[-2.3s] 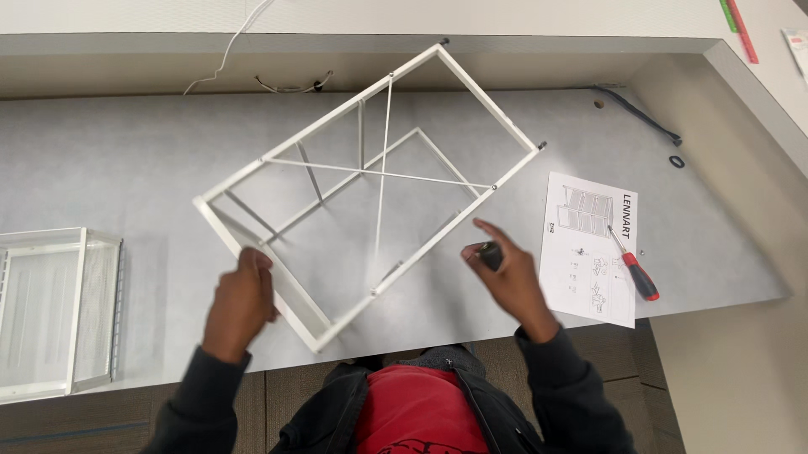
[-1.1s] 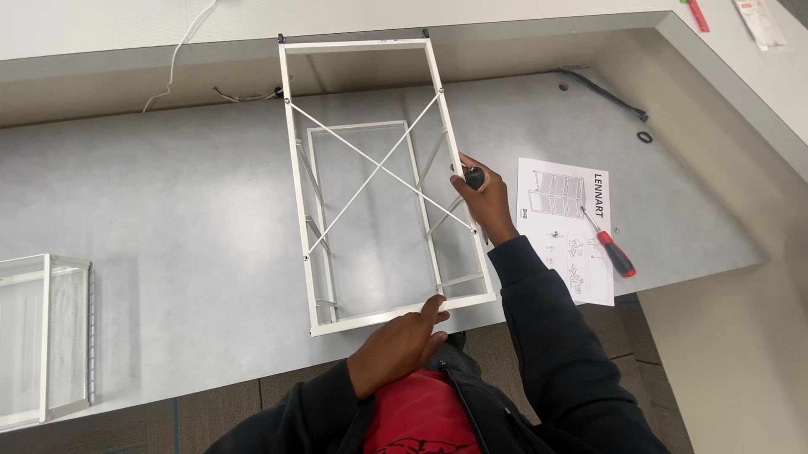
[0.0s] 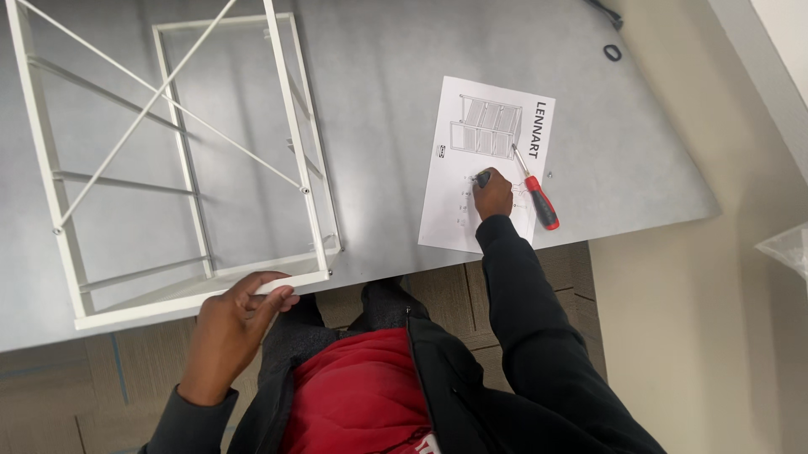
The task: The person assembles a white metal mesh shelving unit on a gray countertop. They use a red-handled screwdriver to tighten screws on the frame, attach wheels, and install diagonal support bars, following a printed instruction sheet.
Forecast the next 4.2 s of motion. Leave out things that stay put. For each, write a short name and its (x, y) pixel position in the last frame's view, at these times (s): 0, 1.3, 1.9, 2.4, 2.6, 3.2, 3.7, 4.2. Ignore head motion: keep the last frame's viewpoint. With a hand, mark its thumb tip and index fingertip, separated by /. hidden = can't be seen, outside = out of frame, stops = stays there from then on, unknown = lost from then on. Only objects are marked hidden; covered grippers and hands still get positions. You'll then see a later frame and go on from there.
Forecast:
black and yellow screwdriver: (482, 183) (452, 185) (445, 174) (391, 250) (347, 261) (282, 262) (249, 374) (268, 310)
small metal screw: hidden hidden hidden hidden hidden hidden (354, 227) (366, 196)
left hand: (287, 292)/(289, 283) (291, 291)/(295, 282) (301, 289)/(303, 277) (342, 295)/(349, 275) (307, 279)/(316, 273) (209, 245)/(204, 234) (215, 304)/(223, 284) (234, 264)/(246, 248)
right hand: (479, 185)/(480, 178) (457, 189)/(460, 174) (447, 181)/(453, 168) (348, 264)/(364, 259) (303, 267)/(324, 261) (244, 226)/(266, 226) (349, 411)/(322, 405) (341, 313)/(321, 307)

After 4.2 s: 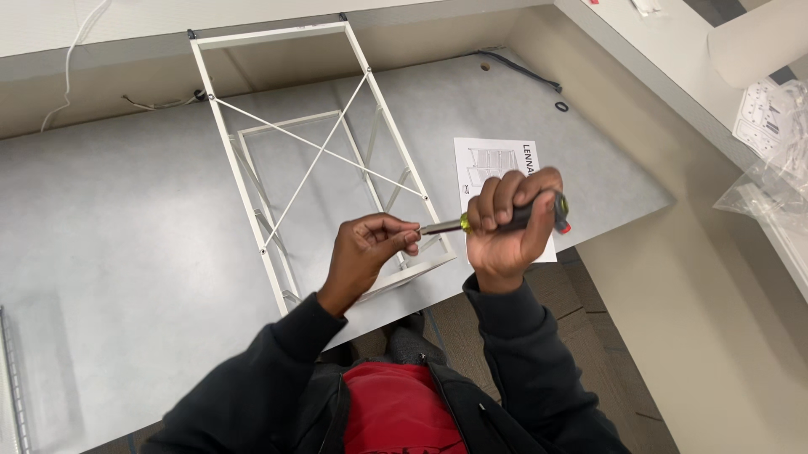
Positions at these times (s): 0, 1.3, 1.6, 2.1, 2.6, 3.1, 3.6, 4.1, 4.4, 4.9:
black and yellow screwdriver: (490, 219) (450, 149) (443, 145) (438, 149) (441, 153) (438, 144) (431, 146) (439, 143) (448, 144) (448, 159)
small metal screw: (418, 232) (419, 197) (420, 195) (423, 196) hidden hidden hidden (424, 194) stops
left hand: (415, 235)/(416, 227) (421, 200)/(422, 198) (423, 198)/(423, 195) (424, 198)/(422, 195) (427, 198)/(422, 188) (422, 199)/(419, 192) (419, 200)/(417, 195) (427, 200)/(425, 195) stops
right hand: (552, 191)/(527, 204) (432, 133)/(430, 144) (421, 136)/(418, 145) (416, 143)/(409, 147) (419, 157)/(408, 158) (418, 139)/(406, 144) (412, 145)/(398, 150) (424, 141)/(408, 148) (459, 129)/(423, 135) (426, 160)/(452, 145)

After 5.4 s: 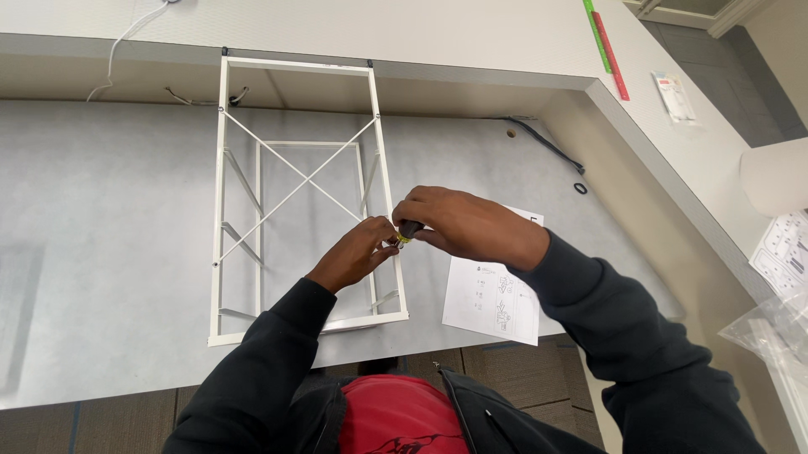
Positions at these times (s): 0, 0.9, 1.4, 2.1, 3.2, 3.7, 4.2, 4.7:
black and yellow screwdriver: (408, 230) (408, 222) (414, 231) (417, 216) (406, 221) (409, 223) (408, 223) (411, 230)
left hand: (397, 251)/(397, 247) (398, 252)/(399, 247) (397, 231)/(407, 228) (408, 213)/(427, 206) (400, 241)/(406, 239) (400, 244)/(405, 243) (403, 246)/(407, 239) (398, 242)/(398, 240)
right hand: (416, 236)/(400, 223) (400, 225)/(428, 211) (408, 212)/(437, 211) (419, 219)/(434, 198) (410, 226)/(418, 207) (414, 227)/(414, 203) (413, 227)/(409, 202) (415, 234)/(406, 210)

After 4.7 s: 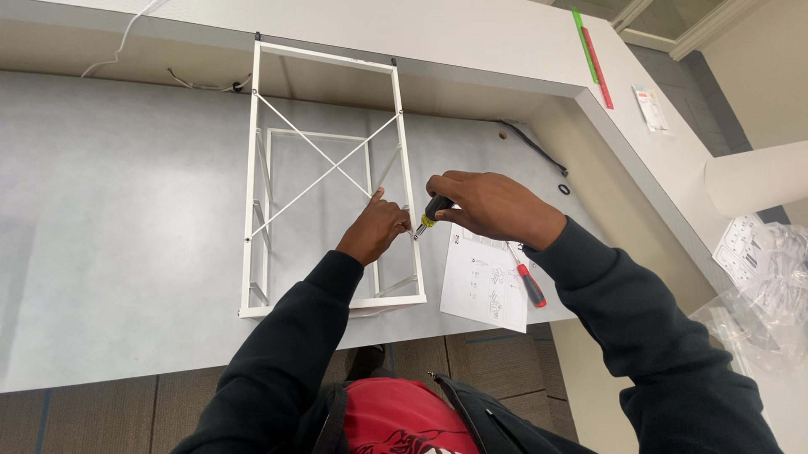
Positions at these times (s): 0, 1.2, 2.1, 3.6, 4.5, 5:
white metal shelving frame: (332, 184) (341, 188) (344, 188) stops
black and yellow screwdriver: (434, 212) (437, 221) (440, 223) (446, 232) (450, 232) (460, 241)
small metal screw: (415, 238) (421, 247) (422, 248) (423, 254) stops
left hand: (407, 229)/(406, 227) (410, 238)/(412, 240) (413, 240)/(414, 241) (384, 194)/(357, 168) (386, 196)/(356, 175) (386, 194)/(355, 174)
right hand: (439, 215)/(429, 194) (445, 222)/(438, 212) (450, 225)/(438, 214) (459, 235)/(444, 225) (453, 234)/(455, 219) (466, 247)/(476, 234)

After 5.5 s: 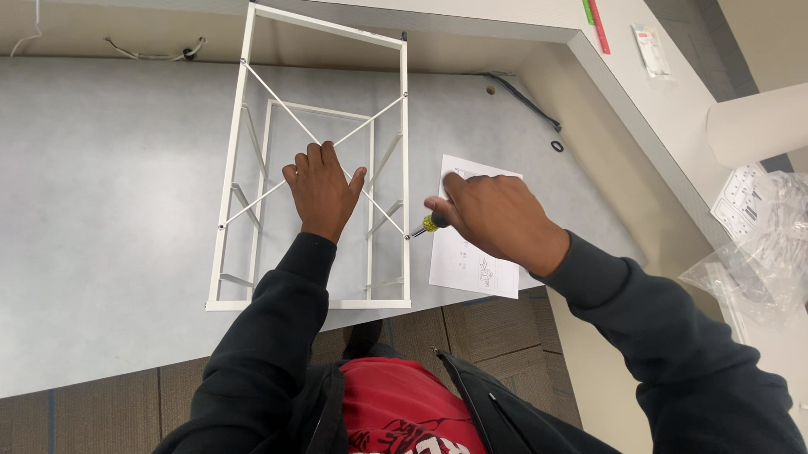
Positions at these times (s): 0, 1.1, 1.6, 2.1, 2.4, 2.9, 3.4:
black and yellow screwdriver: (437, 221) (443, 218) (444, 218) (445, 227) (448, 223) (483, 224) (488, 253)
left hand: (362, 169)/(328, 150) (360, 169)/(329, 149) (359, 168)/(329, 150) (358, 169)/(329, 150) (358, 169)/(329, 149) (401, 206)/(382, 211) (402, 214)/(380, 222)
right hand: (434, 203)/(460, 204) (449, 227)/(455, 206) (441, 206)/(467, 207) (448, 234)/(455, 218) (457, 235)/(461, 212) (505, 202)/(510, 222) (513, 262)/(496, 267)

